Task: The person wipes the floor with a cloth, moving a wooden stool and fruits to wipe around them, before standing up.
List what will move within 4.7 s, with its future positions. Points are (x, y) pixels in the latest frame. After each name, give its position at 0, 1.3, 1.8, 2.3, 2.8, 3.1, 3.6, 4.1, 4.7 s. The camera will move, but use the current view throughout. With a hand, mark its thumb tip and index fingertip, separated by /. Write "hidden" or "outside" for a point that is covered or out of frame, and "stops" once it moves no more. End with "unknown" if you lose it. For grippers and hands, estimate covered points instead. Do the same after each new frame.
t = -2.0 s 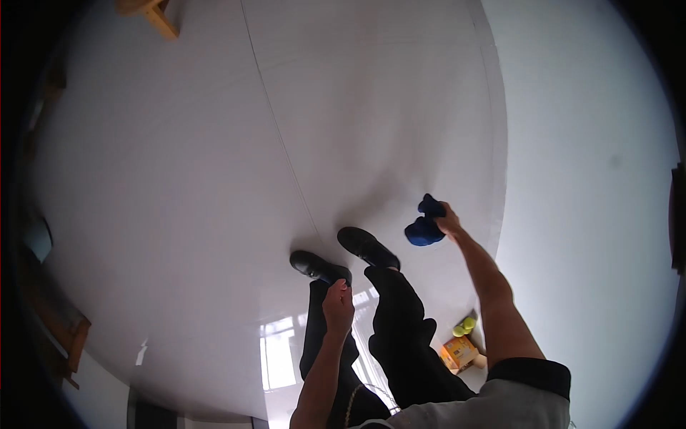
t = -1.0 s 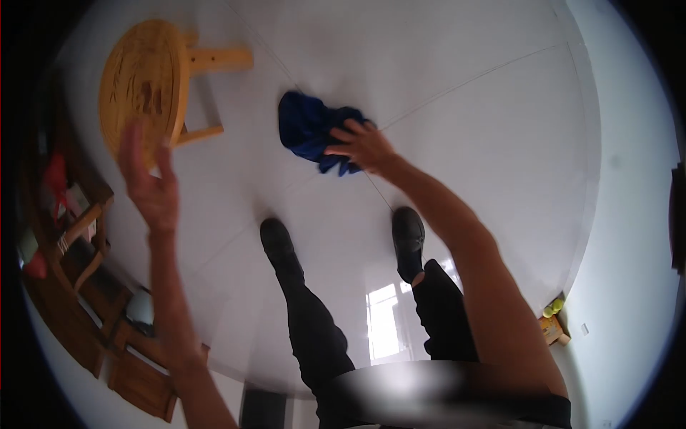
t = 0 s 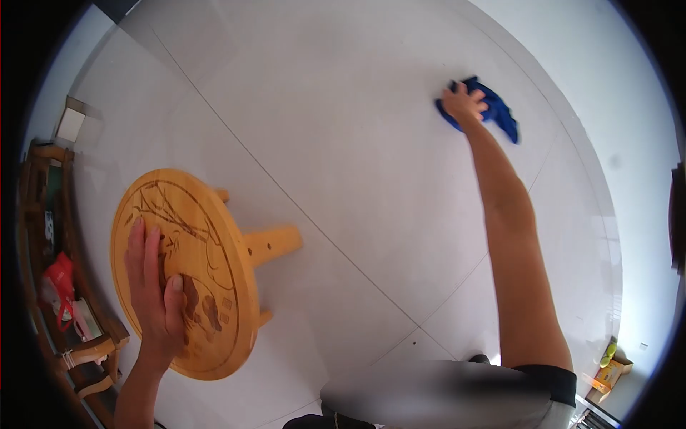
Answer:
blue cloth: (479, 106) (373, 201) (497, 211) (257, 257) (494, 190) (293, 133) (450, 115) (338, 6) outside
round wooden stool: (193, 270) (193, 270) (194, 246) (127, 197) stops
left hand: (169, 277)/(154, 230) (172, 275)/(151, 233) (218, 326)/(233, 312) (124, 243)/(121, 215) (247, 172)/(230, 156) (242, 172)/(226, 155) (240, 174)/(230, 155) (244, 178)/(234, 158) (242, 176)/(233, 160)
right hand: (439, 90)/(452, 80) (396, 257)/(381, 234) (477, 230)/(484, 203) (287, 279)/(264, 266) (479, 203)/(492, 182) (290, 176)/(276, 149) (445, 136)/(454, 112) (316, 13)/outside (342, 8)/outside

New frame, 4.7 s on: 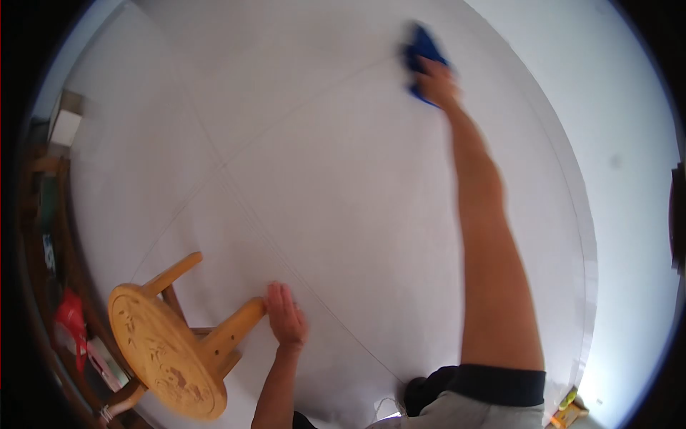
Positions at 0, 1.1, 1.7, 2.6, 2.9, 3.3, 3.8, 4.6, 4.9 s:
blue cloth: (426, 62) (494, 322) (454, 332) (563, 282) (494, 234) (543, 330) (505, 382) (509, 374) (483, 286)
round wooden stool: (177, 343) (177, 343) (177, 343) (177, 343) (177, 343) (177, 343) (176, 341) (296, 364) (351, 312)
left hand: (296, 306)/(284, 287) (293, 306)/(284, 291) (291, 301)/(282, 287) (454, 323)/(456, 308) (458, 326)/(456, 309) (460, 326)/(459, 309) (169, 392)/(175, 352) (320, 390)/(312, 378) (352, 355)/(342, 325)
right hand: (417, 79)/(418, 62) (470, 340)/(486, 327) (429, 359)/(436, 343) (552, 275)/(564, 271) (482, 261)/(493, 242) (529, 330)/(541, 324) (486, 390)/(499, 384) (490, 377)/(509, 370) (449, 300)/(471, 277)

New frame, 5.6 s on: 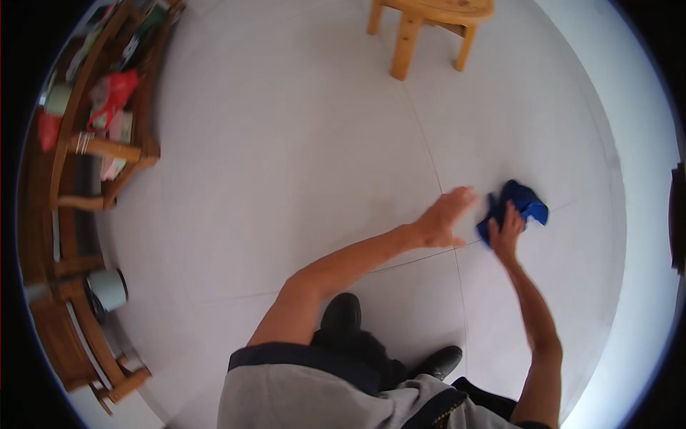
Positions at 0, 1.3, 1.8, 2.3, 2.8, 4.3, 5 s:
blue cloth: (512, 211) (290, 123) (487, 197) (488, 227) (559, 261) (535, 310) (504, 408)
left hand: (457, 244)/(467, 196) (320, 136)/(301, 116) (466, 224)/(482, 204) (457, 257)/(492, 243) (543, 271)/(557, 258) (519, 328)/(533, 304) (516, 393)/(523, 388)
right hand: (492, 220)/(508, 202) (527, 304)/(530, 292) (415, 399)/(411, 388) (446, 412)/(447, 404) (464, 426)/(471, 422) (473, 412)/(481, 414) (476, 414)/(482, 416)

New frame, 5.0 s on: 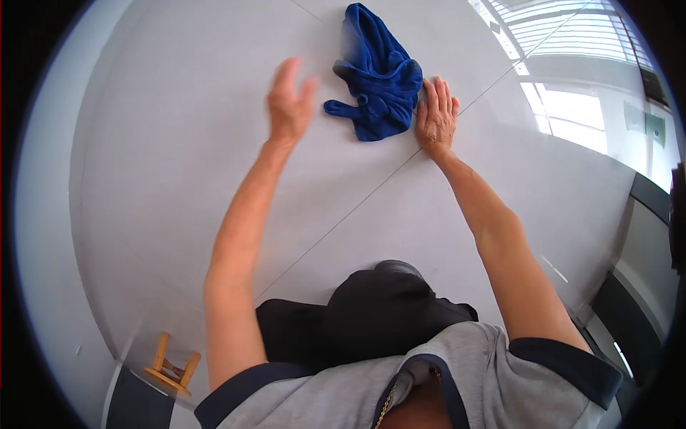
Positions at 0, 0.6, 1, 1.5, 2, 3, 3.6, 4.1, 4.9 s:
blue cloth: (377, 77) (355, 172) (487, 124) (458, 179) (480, 155) outside (204, 36) outside outside
left hand: (324, 88)/(313, 67) (272, 140)/(253, 118) (271, 139)/(252, 118) (272, 140)/(252, 118) (269, 142)/(248, 119) (280, 120)/(264, 104) (353, 19)/(334, 1) (358, 21)/(335, 0) (352, 20)/(333, 3)
right hand: (424, 103)/(428, 82) (351, 179)/(351, 145) (478, 104)/(501, 111) (458, 182)/(475, 169) (483, 135)/(495, 140) outside (183, 54)/(172, 66) outside outside

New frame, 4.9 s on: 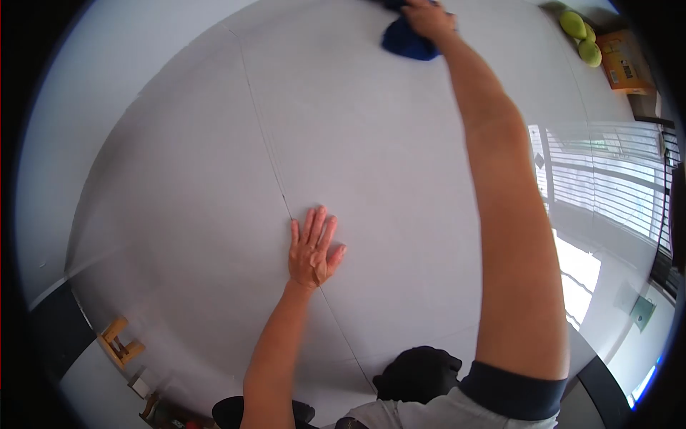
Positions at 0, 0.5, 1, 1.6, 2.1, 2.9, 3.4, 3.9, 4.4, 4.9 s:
blue cloth: (411, 31) (514, 131) (544, 208) (522, 278) (389, 325) (569, 198) (594, 217) (537, 251) (586, 240) (533, 260)
right hand: (410, 12)/outside (493, 121)/(512, 105) (531, 190)/(552, 180) (501, 270)/(526, 258) (392, 354)/(374, 340) (555, 189)/(576, 175) (589, 217)/(598, 206) (524, 261)/(531, 244) (581, 235)/(592, 226) (534, 287)/(518, 276)

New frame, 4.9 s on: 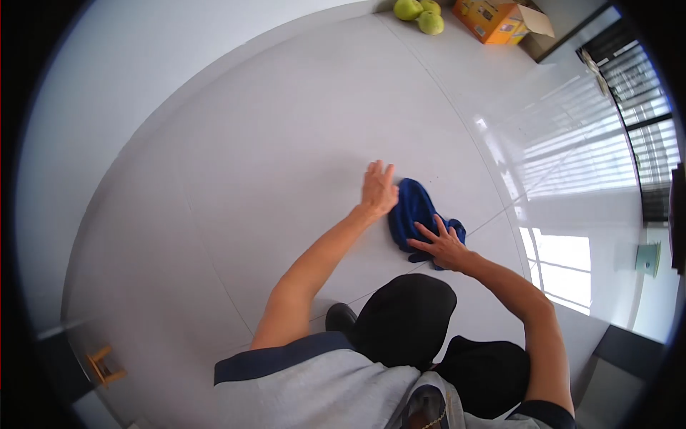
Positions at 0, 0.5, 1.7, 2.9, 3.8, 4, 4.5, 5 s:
blue cloth: (422, 222) (467, 186) (399, 96) (340, 88) (270, 122) (257, 142) (346, 79) (363, 108)
left hand: (393, 187)/(392, 166) (335, 172)/(329, 151) (344, 213)/(333, 187) (347, 215)/(335, 190) (345, 214)/(332, 191) (347, 221)/(337, 200) (347, 214)/(334, 188) (346, 214)/(335, 187)
right hand: (439, 250)/(409, 242) (471, 197)/(463, 172) (384, 94)/(387, 76) (324, 99)/(325, 80) (253, 110)/(249, 94) (238, 172)/(228, 160) (332, 81)/(325, 67) (389, 78)/(375, 77)

